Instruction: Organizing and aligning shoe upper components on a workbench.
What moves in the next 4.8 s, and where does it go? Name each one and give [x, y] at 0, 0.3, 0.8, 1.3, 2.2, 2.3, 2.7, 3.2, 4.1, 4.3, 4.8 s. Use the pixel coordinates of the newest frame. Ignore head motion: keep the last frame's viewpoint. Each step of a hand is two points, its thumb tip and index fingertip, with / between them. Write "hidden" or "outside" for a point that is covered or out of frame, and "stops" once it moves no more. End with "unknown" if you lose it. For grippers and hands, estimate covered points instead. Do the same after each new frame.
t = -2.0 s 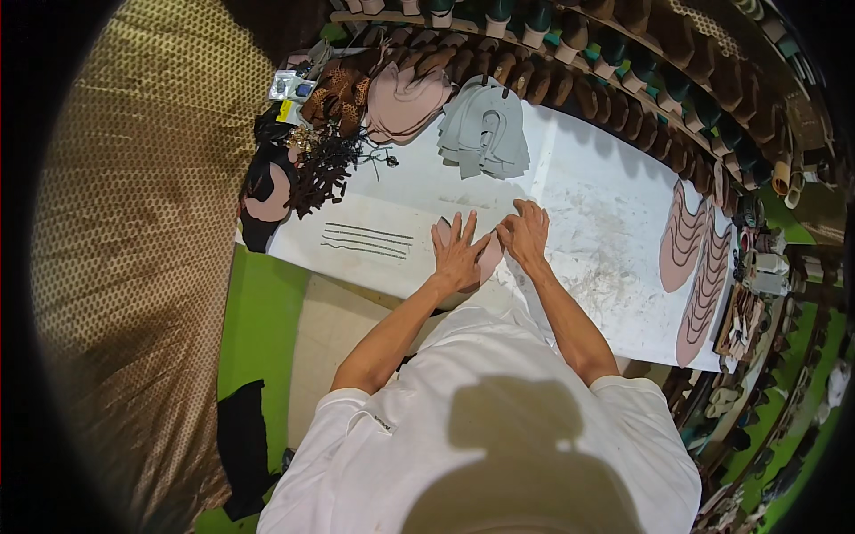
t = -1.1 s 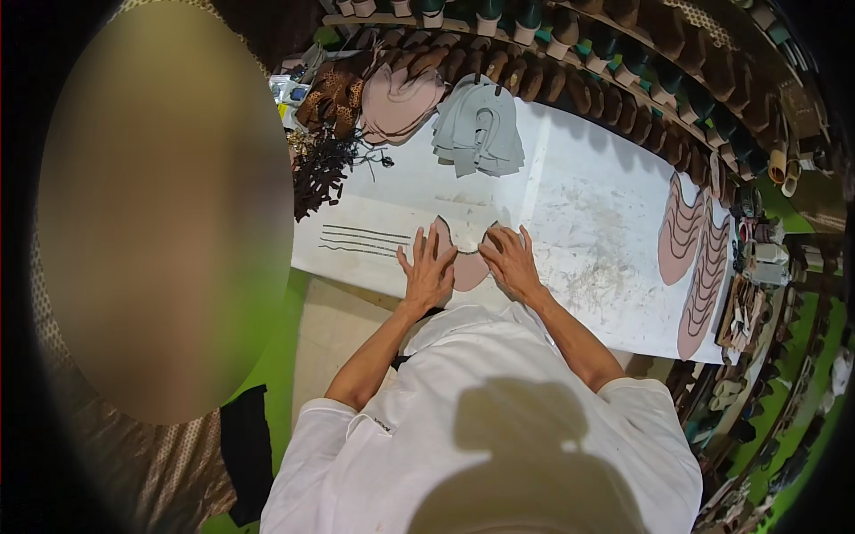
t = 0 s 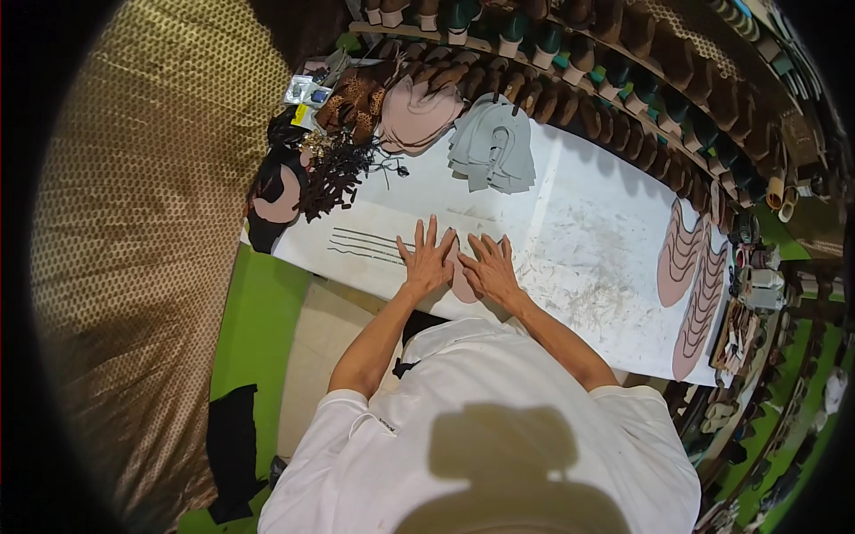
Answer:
pink shoe upper with black trim: [462, 283] [462, 283] [465, 281] [473, 282] [521, 298] [540, 315] [588, 376] [641, 361] [665, 303] stops
left hand: [446, 266]/[453, 232] [447, 267]/[452, 230] [446, 265]/[436, 231] [445, 256]/[439, 250] [480, 279]/[470, 271] [496, 294]/[487, 286] [554, 351]/[549, 342] [610, 329]/[609, 325] [637, 269]/[632, 265] [635, 267]/[629, 263] [622, 267]/[617, 254]
right hand: [467, 271]/[461, 254] [464, 262]/[458, 246] [481, 254]/[485, 236] [499, 267]/[507, 260] [557, 276]/[559, 270] [572, 294]/[574, 289] [613, 358]/[614, 354] [657, 347]/[658, 346] [674, 292]/[674, 290] [673, 291]/[673, 290] [679, 290]/[681, 286]

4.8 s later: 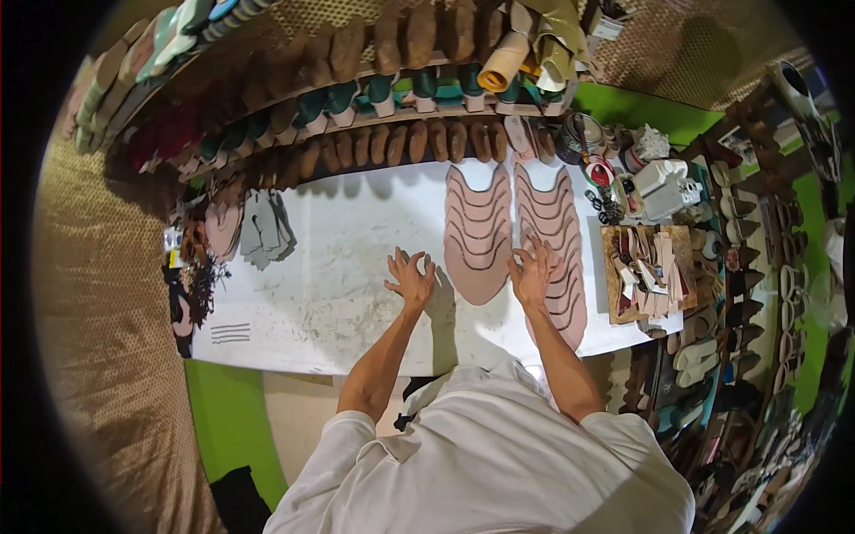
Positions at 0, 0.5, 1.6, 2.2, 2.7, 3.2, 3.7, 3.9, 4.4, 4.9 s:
plain pink U-shaped shoe upper: [223, 232] [223, 232] [223, 232] [224, 231] [217, 225] [193, 186] [240, 274] [263, 299] [277, 327] [282, 330]
left hand: [433, 267]/[424, 256] [358, 324]/[344, 314] [240, 362]/[223, 349] [227, 332]/[218, 316] [238, 267]/[235, 250] [244, 260]/[242, 242] [249, 306]/[245, 283] [248, 301]/[246, 282] [256, 316]/[255, 301] [250, 333]/[247, 321]
right hand: [509, 260]/[515, 252] [413, 299]/[417, 291] [255, 283]/[257, 279] [240, 248]/[241, 242] [224, 216]/[230, 211] [201, 182]/[205, 177] [266, 286]/[266, 281] [288, 313]/[288, 308] [301, 347]/[303, 340] [266, 328]/[267, 323]

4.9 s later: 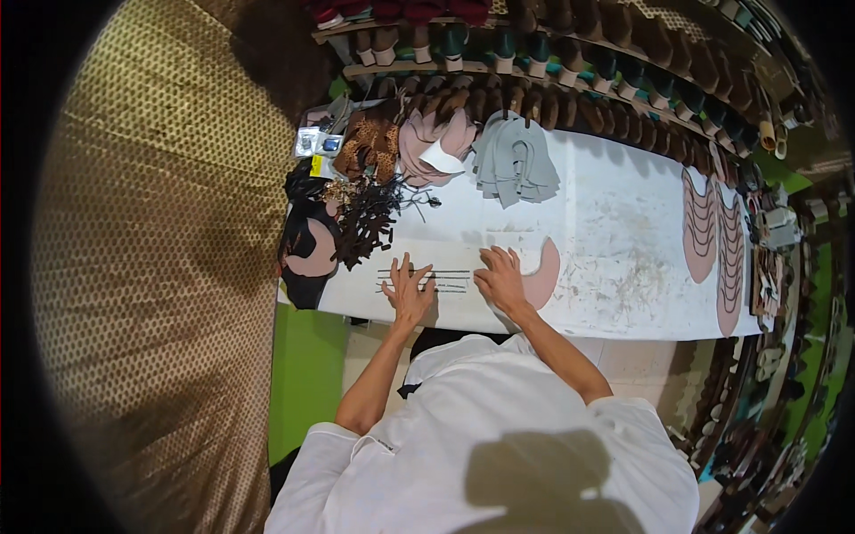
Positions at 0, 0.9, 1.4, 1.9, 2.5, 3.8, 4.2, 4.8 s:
thin black trim strip: [436, 271] [434, 262] [431, 261] [433, 261] [523, 287] [534, 289] [534, 287] [531, 279]
left hand: [434, 285]/[430, 269] [422, 196]/[440, 178] [433, 168]/[436, 164] [456, 231]/[459, 215] [491, 281]/[495, 278] [477, 275]/[496, 256] stops
right hand: [476, 281]/[476, 274] [475, 234]/[479, 233] [475, 262]/[473, 251] [473, 257]/[478, 253] [549, 303]/[554, 301] [501, 279]/[502, 275] [511, 267]/[515, 266] [505, 259]/[509, 258]

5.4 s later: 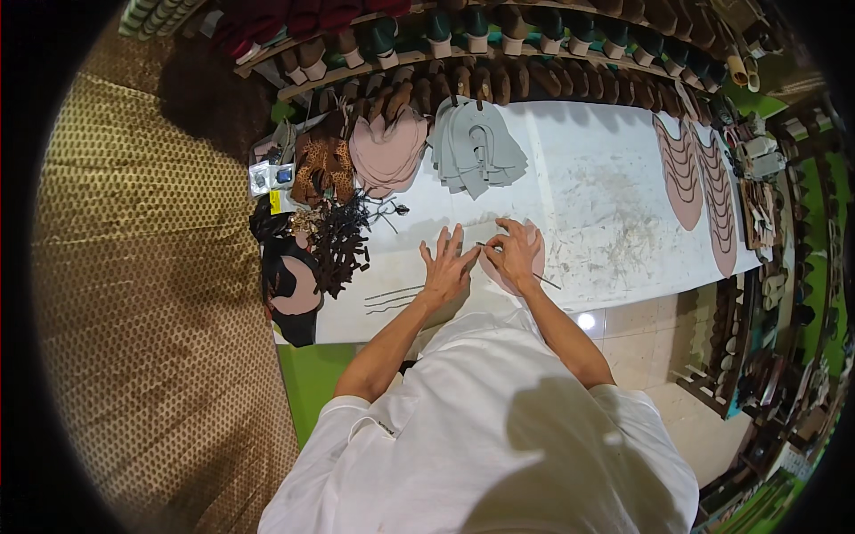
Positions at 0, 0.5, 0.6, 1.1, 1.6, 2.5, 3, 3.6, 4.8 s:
left hand: [464, 273]/[479, 249] [463, 272]/[478, 246] [464, 272]/[479, 246] [470, 266]/[483, 243] [476, 267]/[481, 246] [478, 265]/[487, 248] [476, 269]/[491, 252] [484, 271]/[493, 255] [485, 274]/[497, 262]
right hand: [487, 250]/[492, 249] [486, 251]/[491, 248] [486, 251]/[491, 248] [487, 251]/[491, 247] [501, 257]/[504, 256] [498, 259]/[503, 260] [497, 260]/[501, 260] [506, 270]/[509, 262] [505, 268]/[508, 267]

